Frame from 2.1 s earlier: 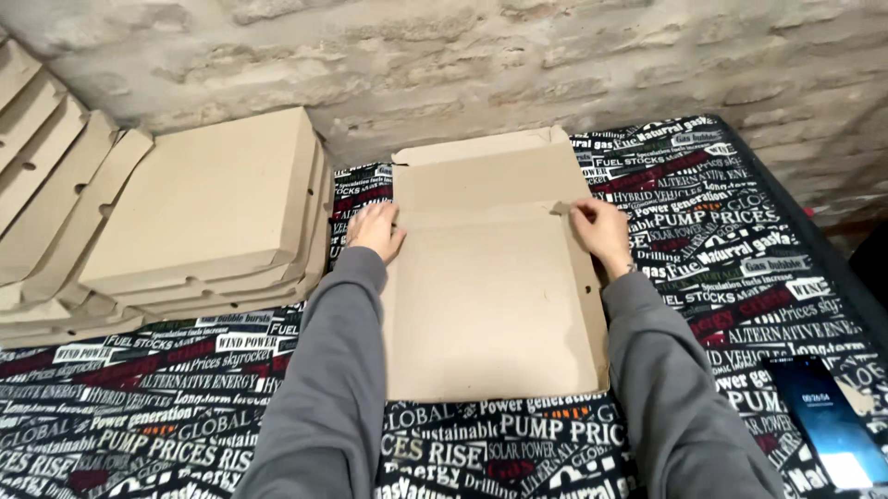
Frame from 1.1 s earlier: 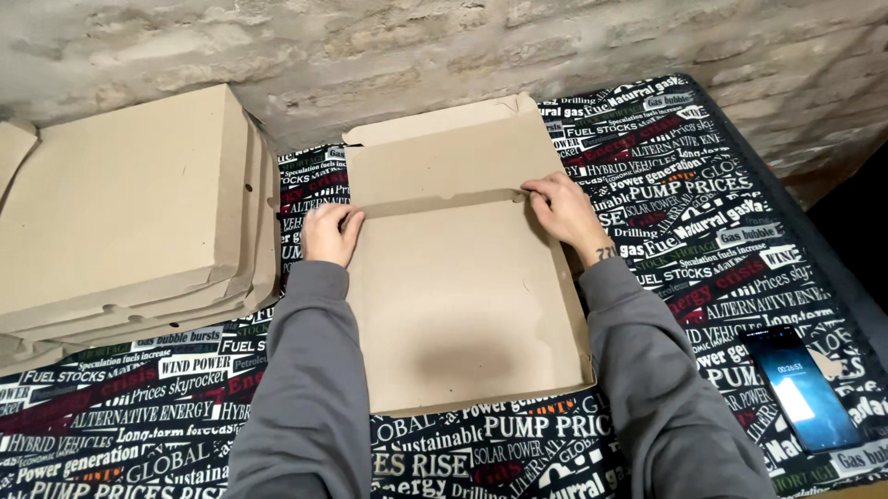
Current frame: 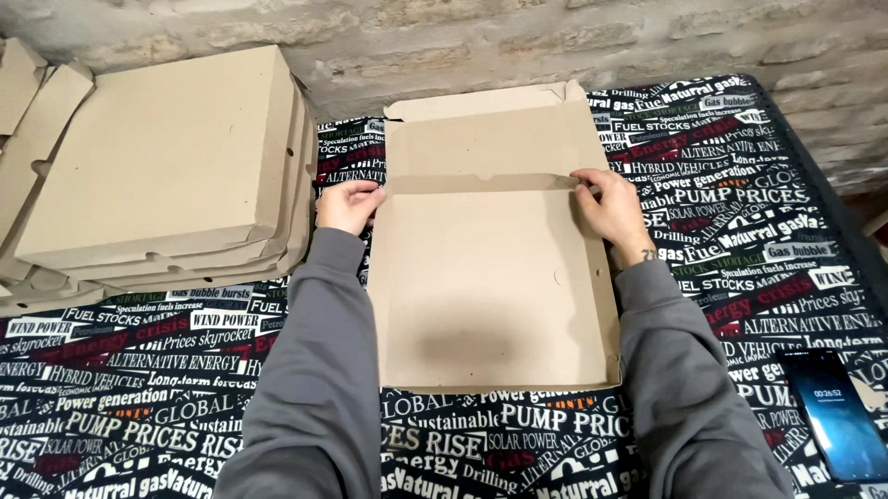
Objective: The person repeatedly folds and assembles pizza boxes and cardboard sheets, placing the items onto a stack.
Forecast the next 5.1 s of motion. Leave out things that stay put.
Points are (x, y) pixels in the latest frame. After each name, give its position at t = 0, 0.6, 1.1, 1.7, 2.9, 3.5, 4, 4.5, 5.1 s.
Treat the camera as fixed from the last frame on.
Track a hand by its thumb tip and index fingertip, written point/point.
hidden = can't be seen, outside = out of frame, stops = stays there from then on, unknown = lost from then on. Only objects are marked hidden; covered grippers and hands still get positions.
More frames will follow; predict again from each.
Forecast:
left hand: (381, 193)/(374, 185) (381, 189)/(385, 189) (392, 192)/(382, 186) (389, 192)/(385, 184) (381, 195)/(383, 182) (387, 194)/(387, 191) (383, 204)/(388, 199) (391, 230)/(397, 204) (388, 239)/(365, 242)

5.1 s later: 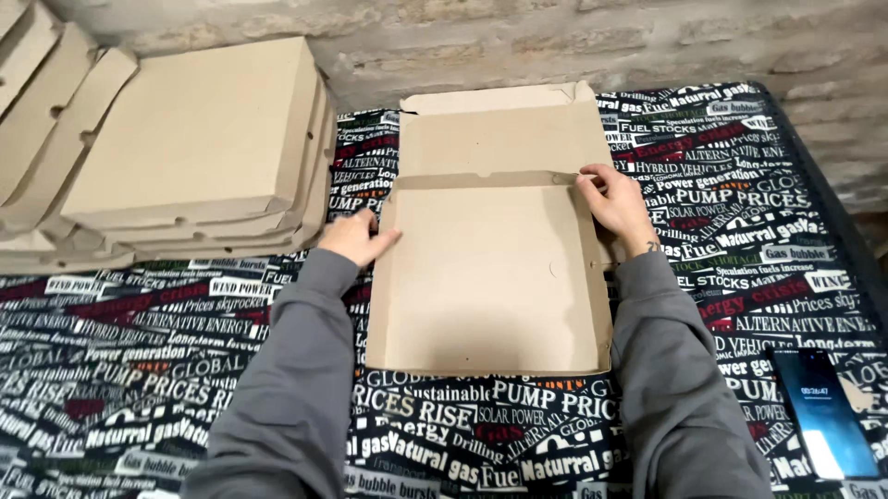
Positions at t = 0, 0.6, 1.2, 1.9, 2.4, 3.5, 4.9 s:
brown cardboard pizza box lid: (487, 274) (487, 281) (483, 368) (499, 413) stops
brown cardboard pizza box base: (502, 146) (502, 146) (502, 146) (502, 146) (511, 173) (513, 168) (514, 167)
left hand: (399, 228)/(377, 230) (388, 271)/(379, 267) (405, 427)/(405, 391) (361, 325)/(360, 305) (414, 267)/(406, 227) (414, 244)/(413, 237) (400, 390)/(369, 369)
right hand: (581, 178)/(583, 170) (606, 249)/(610, 234) (615, 317)/(602, 291) (564, 250)/(558, 240) (555, 260)/(552, 251) (557, 230)/(557, 232) (552, 232)/(552, 228)

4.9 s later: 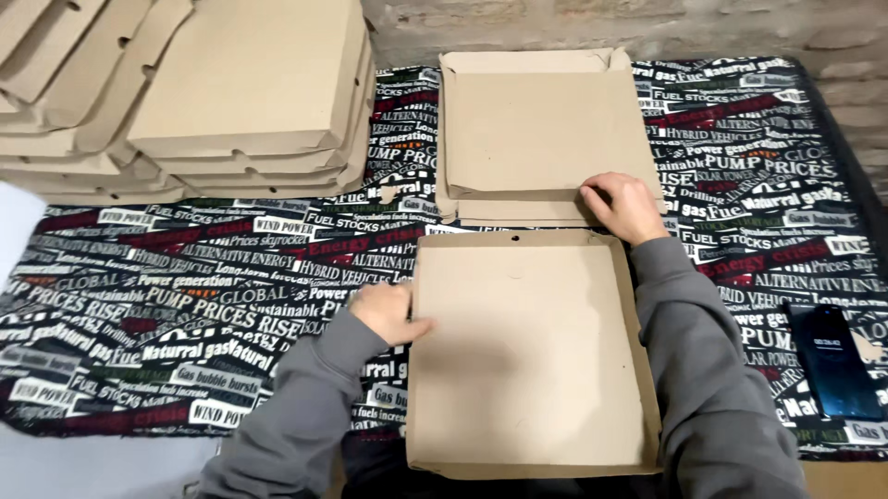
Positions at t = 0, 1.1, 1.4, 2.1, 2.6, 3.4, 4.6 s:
brown cardboard pizza box lid: (527, 349) (227, 97) (234, 80) (234, 90) stops
brown cardboard pizza box base: (541, 134) (543, 133) (543, 136) (516, 186) (529, 167) (530, 170) (537, 167)
left hand: (434, 322)/(404, 305) (167, 152)/(162, 184) (191, 138)/(208, 179) (407, 227)/(386, 165) (452, 238)/(446, 228) (439, 239)/(439, 232) (441, 226)/(446, 206)
right hand: (583, 189)/(582, 186) (579, 196)/(578, 186) (560, 206)/(550, 189) (616, 213)/(603, 218) (503, 244)/(502, 217) (504, 251)/(495, 248) (516, 246)/(495, 247)

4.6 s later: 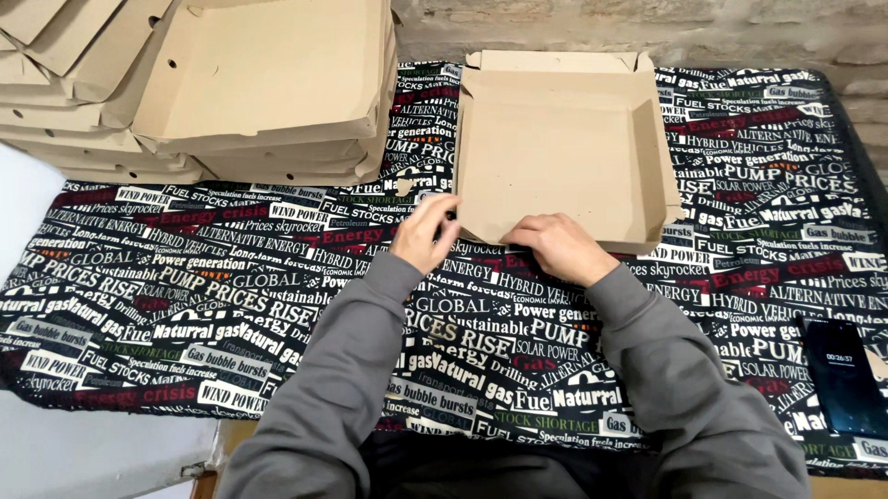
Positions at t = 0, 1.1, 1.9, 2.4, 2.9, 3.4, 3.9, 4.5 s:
brown cardboard pizza box base: (555, 166) (556, 159) (553, 170) (530, 172) (533, 177) (533, 180) (537, 172) (520, 176)
left hand: (455, 220)/(461, 201) (455, 232)/(457, 229) (472, 236)/(478, 222) (433, 214)/(439, 194) (410, 221)/(424, 182) (425, 231)/(434, 218) (461, 242)/(456, 237) (437, 224)/(444, 213)
right hand: (529, 244)/(508, 244) (536, 237)/(533, 231) (520, 245)/(517, 241) (551, 244)/(537, 253) (618, 199)/(626, 178) (567, 284)/(560, 261) (657, 209)/(646, 194) (619, 267)/(604, 236)

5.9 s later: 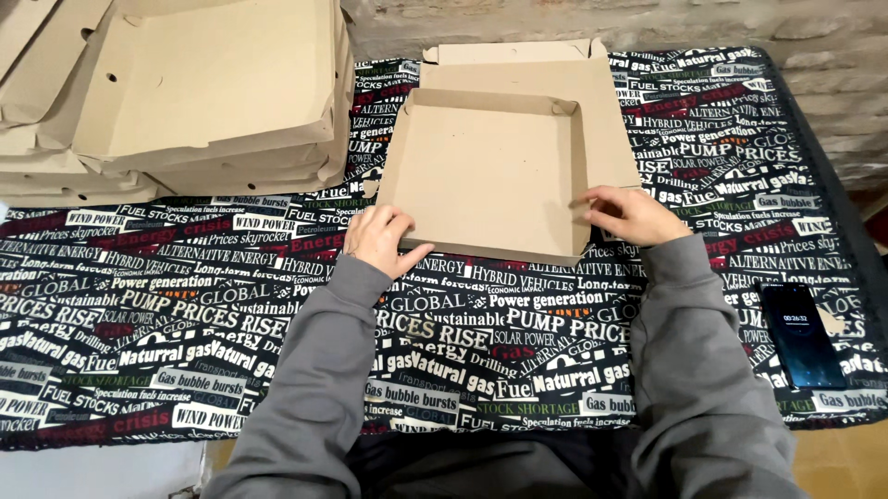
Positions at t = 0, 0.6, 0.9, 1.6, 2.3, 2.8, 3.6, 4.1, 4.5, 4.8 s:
brown cardboard pizza box lid: (212, 80) (213, 70) (216, 71) (495, 86) (509, 143) (501, 141) (490, 158) (485, 200) stops
brown cardboard pizza box base: (486, 175) (486, 188) (491, 188) (495, 279) (495, 279) hidden hidden hidden hidden hidden
left hand: (428, 248)/(409, 231) (313, 113)/(323, 91) (300, 88)/(313, 68) (269, 213)/(235, 175) (422, 264)/(372, 200) (407, 235)/(373, 187) (399, 237)/(371, 203) (397, 305)/(367, 259) (389, 277)/(370, 266) (405, 285)/(376, 265)
right hand: (582, 219)/(574, 202) (590, 209)/(582, 189) (595, 205)/(589, 184) (652, 227)/(629, 181) (597, 222)/(611, 207) (584, 212)/(598, 200) (573, 203)/(593, 202) (570, 234)/(582, 232) (572, 239)/(583, 230) (579, 234)/(588, 224)

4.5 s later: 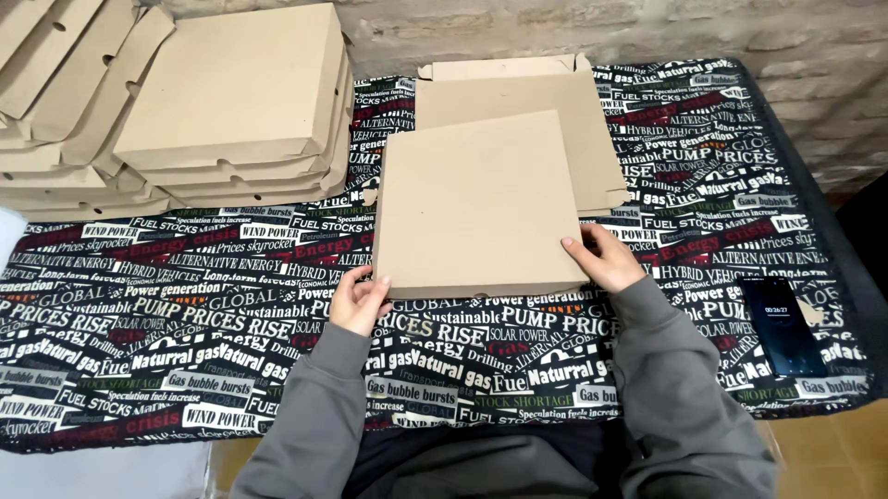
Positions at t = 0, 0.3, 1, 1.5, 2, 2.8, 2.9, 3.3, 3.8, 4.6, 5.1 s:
brown cardboard pizza box lid: (479, 202) (479, 201) (471, 266) (478, 268) (445, 282) (212, 92) (212, 90) (211, 66) stops
flat brown cardboard box blank: (516, 100) (516, 100) (516, 100) (516, 100) (516, 100) (516, 100) (516, 100) (516, 100) (508, 130) (483, 154) (477, 168)
left hand: (389, 279)/(370, 269) (403, 285)/(376, 268) (384, 305)/(352, 294) (397, 177)/(381, 191) (311, 213)/(328, 217) (78, 156)/(65, 206) (193, 154)/(79, 175) (296, 133)/(237, 108) (450, 214)/(448, 199) (452, 220)/(450, 226) (439, 261)/(438, 255)
right hand: (561, 238)/(573, 230) (569, 233)/(577, 225) (561, 255)/(575, 265) (541, 218)/(548, 221) (570, 201)/(555, 202) (546, 229)/(546, 217) (546, 231)/(544, 217) (541, 233)/(542, 217) (540, 232)/(541, 217) (523, 234)/(526, 204) (523, 233)/(531, 232)

